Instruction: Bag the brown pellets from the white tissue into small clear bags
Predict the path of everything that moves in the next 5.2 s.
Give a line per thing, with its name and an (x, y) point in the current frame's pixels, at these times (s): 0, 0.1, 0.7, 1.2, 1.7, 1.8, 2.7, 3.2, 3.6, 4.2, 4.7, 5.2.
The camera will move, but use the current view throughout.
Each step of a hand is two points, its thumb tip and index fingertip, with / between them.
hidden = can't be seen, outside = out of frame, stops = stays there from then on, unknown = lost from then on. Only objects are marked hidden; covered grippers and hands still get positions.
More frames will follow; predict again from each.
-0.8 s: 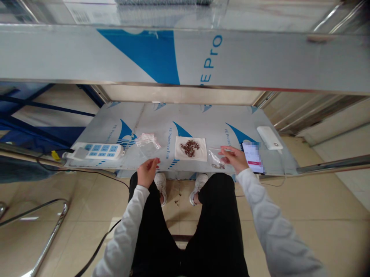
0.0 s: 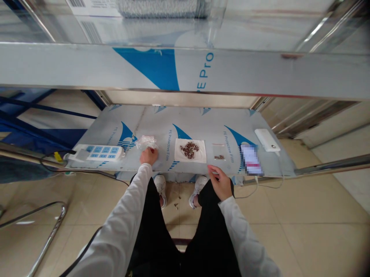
small clear zip bag: (149, 146) (148, 146) (173, 168) (175, 167) (177, 179) (172, 181) (168, 178) (178, 170) (177, 172) (167, 176) (168, 177) (170, 173)
left hand: (156, 150)/(154, 152) (154, 151)/(153, 152) (174, 171)/(173, 172) (180, 180)/(179, 182) (183, 182)/(181, 174) (181, 181)/(177, 175) (176, 178)/(173, 173) (184, 171)/(182, 164) (183, 173)/(180, 166) (176, 173)/(171, 169) (177, 173)/(172, 170) (178, 171)/(174, 167)
right hand: (209, 170)/(208, 167) (204, 172)/(202, 169) (176, 163)/(175, 162) (182, 171)/(175, 166) (184, 170)/(184, 171) (191, 161)/(191, 159) (193, 153)/(190, 152) (180, 168)/(179, 165) (176, 175)/(173, 171) (189, 155)/(188, 154) (187, 153)/(187, 154) (185, 152)/(185, 152)

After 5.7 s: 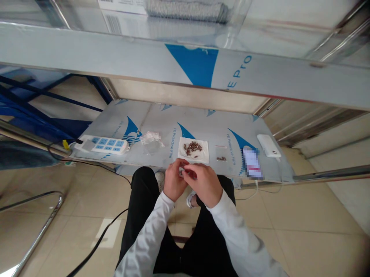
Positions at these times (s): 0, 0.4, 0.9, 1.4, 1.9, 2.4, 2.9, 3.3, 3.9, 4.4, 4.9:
small clear zip bag: (182, 172) (186, 174) (188, 176) (191, 177) (192, 178) (191, 180) (193, 180) (214, 161) (221, 153) stops
small clear zip bag: hidden hidden hidden hidden hidden hidden hidden hidden (152, 144) (170, 154) (186, 171)
left hand: (187, 172)/(188, 166) (192, 177)/(186, 166) (186, 171)/(185, 171) (187, 173)/(186, 173) (190, 175)/(189, 175) (191, 177)/(191, 177) (191, 176)/(191, 177) (165, 159)/(168, 162) (161, 149)/(157, 145) (172, 164)/(173, 160) (185, 174)/(184, 174)
right hand: (184, 172)/(182, 171) (195, 173)/(193, 175) (194, 174)/(193, 171) (197, 174)/(196, 174) (197, 175)/(198, 176) (194, 175)/(196, 177) (196, 175)/(197, 178) (219, 151)/(217, 152) (220, 179)/(221, 173) (193, 164)/(190, 164) (191, 173)/(189, 171)

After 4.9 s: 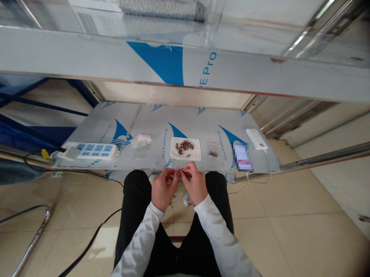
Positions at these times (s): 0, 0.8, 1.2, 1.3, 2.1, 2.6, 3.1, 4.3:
small clear zip bag: (177, 170) (167, 180) (161, 183) (160, 182) (165, 168) (170, 164) (177, 169) (171, 172)
left hand: (176, 174)/(176, 174) (172, 179)/(169, 174) (167, 182)/(162, 178) (167, 181)/(162, 177) (171, 167)/(167, 162) (176, 165)/(172, 159) (185, 171)/(179, 164) (180, 170)/(172, 166)
right hand: (182, 172)/(180, 170) (179, 164)/(180, 162) (180, 152)/(178, 150) (181, 152)/(179, 150) (182, 149)/(179, 149) (173, 158)/(172, 158) (181, 166)/(179, 167) (186, 155)/(185, 154)

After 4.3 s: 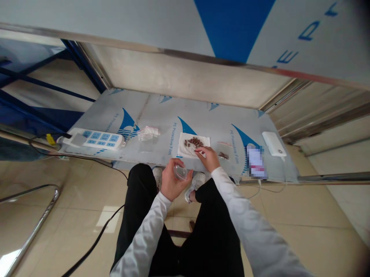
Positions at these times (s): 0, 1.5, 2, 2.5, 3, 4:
small clear zip bag: (180, 172) (192, 181) (195, 185) (195, 189) (195, 184) (224, 151)
left hand: (190, 171)/(182, 166) (188, 183)/(187, 180) (194, 185)/(193, 183) (198, 187)/(199, 187) (189, 177)/(192, 187) (152, 152)/(148, 151)
right hand: (196, 154)/(194, 153) (201, 186)/(200, 183) (202, 188)/(203, 191) (202, 188)/(203, 190) (209, 181)/(208, 182) (217, 178)/(218, 171)

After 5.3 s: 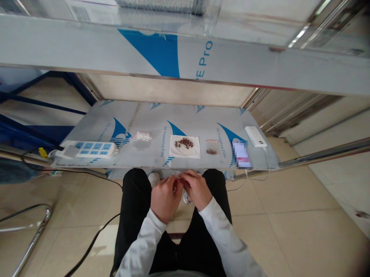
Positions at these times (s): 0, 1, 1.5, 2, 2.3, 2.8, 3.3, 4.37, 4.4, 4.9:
small clear zip bag: (179, 180) (163, 185) (163, 176) (174, 165) (173, 168) (175, 171) (169, 171) (171, 169) (171, 169) (176, 172)
left hand: (177, 182)/(178, 188) (171, 182)/(166, 179) (170, 174)/(166, 171) (180, 164)/(176, 157) (177, 168)/(176, 162) (177, 171)/(176, 167) (177, 168)/(171, 165) (177, 168)/(173, 163) (178, 168)/(174, 164) (186, 173)/(177, 166)
right hand: (183, 179)/(176, 178) (186, 143)/(183, 142) (187, 139)/(185, 139) (174, 157)/(171, 154) (173, 168)/(165, 166) (172, 174)/(163, 161) (192, 151)/(191, 148) (178, 161)/(178, 155) (177, 165)/(176, 159) (178, 178)/(176, 175)

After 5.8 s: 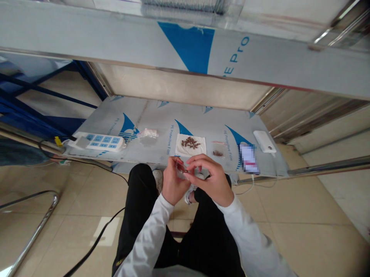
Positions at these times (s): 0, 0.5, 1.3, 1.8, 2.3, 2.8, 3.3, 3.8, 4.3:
small clear zip bag: (183, 172) (183, 177) (188, 176) (190, 176) (193, 176) (198, 174) (203, 169) (220, 149) (219, 147)
left hand: (191, 172)/(182, 165) (194, 178)/(182, 162) (183, 173)/(182, 171) (186, 172)/(185, 172) (191, 173)/(190, 172) (198, 169)/(197, 170) (180, 159)/(182, 163) (151, 141)/(147, 139) (154, 140)/(148, 139)
right hand: (187, 173)/(187, 171) (188, 176)/(185, 176) (193, 173)/(192, 173) (194, 174)/(193, 172) (195, 173)/(193, 177) (200, 169)/(198, 170) (209, 160)/(207, 163) (223, 141)/(232, 139) (212, 153)/(212, 149)

